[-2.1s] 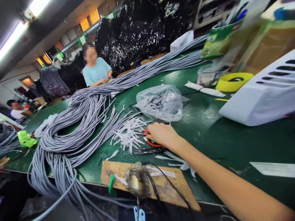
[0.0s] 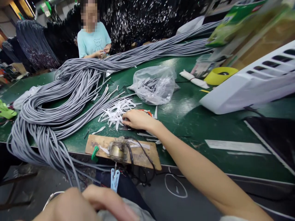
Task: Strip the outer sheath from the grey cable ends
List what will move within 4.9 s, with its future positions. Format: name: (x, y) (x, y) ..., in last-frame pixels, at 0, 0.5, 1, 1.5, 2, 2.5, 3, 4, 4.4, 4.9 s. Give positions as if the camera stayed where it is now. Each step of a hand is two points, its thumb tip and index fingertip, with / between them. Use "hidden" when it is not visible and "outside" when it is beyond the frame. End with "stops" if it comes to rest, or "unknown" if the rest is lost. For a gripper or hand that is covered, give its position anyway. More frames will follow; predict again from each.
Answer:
grey cable: hidden hidden (89, 111) (113, 96) (114, 97) (123, 99) (130, 99) (128, 97) (122, 95) (125, 94)
orange-handled scissors: (148, 114) (146, 113) (144, 112) (139, 108) (127, 104) stops
thin dark pick tool: hidden hidden hidden hidden hidden (149, 82) (152, 83) (146, 100) (144, 102) (141, 103)
right hand: (123, 122)/(123, 121) (124, 118)/(124, 118) (137, 110)/(137, 111) (138, 115)/(134, 110) (137, 119)/(137, 119) (137, 84)/(135, 90) (139, 83)/(138, 93) (133, 93)/(132, 106) (121, 111)/(119, 118) (132, 94)/(129, 104)

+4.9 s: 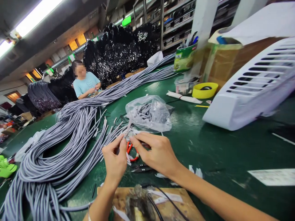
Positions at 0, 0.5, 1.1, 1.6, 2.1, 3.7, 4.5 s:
grey cable: (125, 136) (123, 137) (126, 138) (106, 130) (122, 137) (126, 142) (113, 134)
left hand: (125, 140)/(126, 133) (124, 138)/(128, 136) (124, 139)/(132, 145) (108, 131)/(110, 133) (122, 136)/(123, 146) (126, 144)/(133, 144) (115, 135)/(117, 142)
right hand: (131, 137)/(133, 147) (130, 146)/(128, 150) (131, 137)/(131, 144) (122, 160)/(124, 166) (129, 139)/(128, 145) (131, 141)/(130, 148) (125, 164)/(122, 169)

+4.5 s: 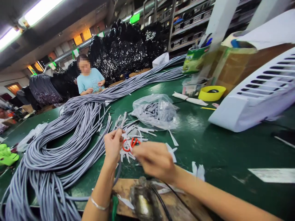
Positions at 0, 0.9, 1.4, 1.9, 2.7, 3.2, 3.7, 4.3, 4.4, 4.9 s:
grey cable: (121, 128) (120, 128) (132, 133) (128, 131) (133, 133) (131, 137) (130, 132) (136, 136) (136, 135) (127, 133)
thin dark pick tool: hidden hidden (148, 128) (168, 113) (149, 139) (150, 140) (152, 140) (148, 133) (146, 132) (156, 130)
left hand: (123, 128)/(124, 135) (124, 128)/(125, 132) (137, 134)/(134, 132) (135, 133)/(132, 142) (139, 136)/(133, 130) (130, 139)/(135, 135) (135, 135)/(132, 130) (142, 140)/(138, 133) (143, 137)/(139, 132) (138, 135)/(133, 139)
right hand: (135, 154)/(130, 159) (131, 152)/(135, 155) (140, 129)/(140, 132) (156, 116)/(158, 122) (139, 132)/(140, 141) (138, 147)/(136, 153) (138, 133)/(139, 137) (141, 133)/(140, 138) (139, 134)/(140, 139) (141, 129)/(139, 127)

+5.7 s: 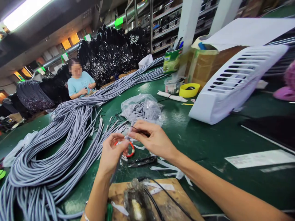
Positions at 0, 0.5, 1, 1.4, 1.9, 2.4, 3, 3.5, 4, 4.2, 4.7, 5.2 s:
grey cable: (126, 138) (127, 139) (129, 141) (129, 140) (127, 137) (129, 137) (127, 141) (118, 143) (120, 136) (115, 136) (120, 139) (123, 140)
thin dark pick tool: (139, 131) (141, 130) (144, 130) (146, 130) (142, 127) (141, 127) (143, 132) (135, 139) hidden hidden hidden hidden
left hand: (133, 141)/(127, 139) (129, 141)/(128, 146) (129, 140)/(132, 149) (133, 143)/(132, 142) (129, 140)/(133, 145) (125, 139)/(130, 140) (132, 140)/(132, 142) (113, 133)/(115, 139) (122, 137)/(123, 137) (116, 137)/(117, 136) (119, 141)/(121, 140) (122, 141)/(125, 142)
right hand: (128, 133)/(133, 139) (125, 136)/(129, 142) (126, 130)/(130, 132) (132, 131)/(133, 140) (131, 125)/(131, 134) (130, 127)/(137, 137) (128, 131)/(128, 134) (120, 140)/(124, 143) (132, 120)/(138, 125) (127, 134)/(128, 138) (128, 136)/(129, 141) (123, 137)/(128, 147)

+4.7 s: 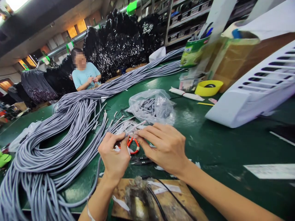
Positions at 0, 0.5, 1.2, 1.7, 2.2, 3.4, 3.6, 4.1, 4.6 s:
grey cable: (127, 135) (130, 136) (127, 134) (130, 136) (132, 134) (115, 137) (114, 135) (112, 140) (122, 131)
thin dark pick tool: hidden hidden hidden hidden (151, 138) (141, 138) (142, 138) (146, 135) hidden
left hand: (125, 137)/(128, 136) (129, 137)/(132, 138) (123, 137)/(132, 133) (129, 134)/(119, 116) (134, 132)/(137, 131) (113, 126)/(121, 127) (113, 125)/(113, 127) (92, 123)/(103, 126) (127, 133)/(127, 131)
right hand: (137, 133)/(137, 138) (132, 133)/(135, 143) (136, 140)/(134, 146) (129, 136)/(131, 136) (135, 135)/(135, 138) (126, 137)/(130, 139) (129, 136)/(133, 139) (133, 132)/(137, 135) unknown

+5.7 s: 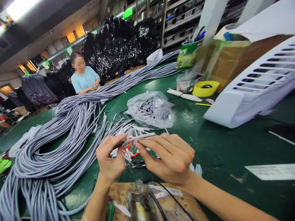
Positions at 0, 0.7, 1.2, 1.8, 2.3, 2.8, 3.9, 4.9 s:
grey cable: (129, 140) (129, 138) (132, 137) (119, 135) (126, 138) (130, 138) (131, 139) (131, 142)
thin dark pick tool: hidden hidden (151, 146) (148, 144) (145, 143) (147, 145) hidden (144, 146)
left hand: (124, 145)/(127, 136) (129, 140)/(132, 137) (131, 142)/(133, 136) (118, 132)/(120, 135) (124, 134)/(126, 141) (132, 140)/(135, 140) (130, 140)/(132, 140) (127, 136)/(127, 143)
right hand: (137, 141)/(138, 145) (135, 140)/(136, 143) (135, 140)/(136, 146) (132, 137)/(138, 132) (131, 138)/(132, 140) (135, 138)/(130, 139) (135, 140)/(138, 136) (132, 141)/(133, 146)

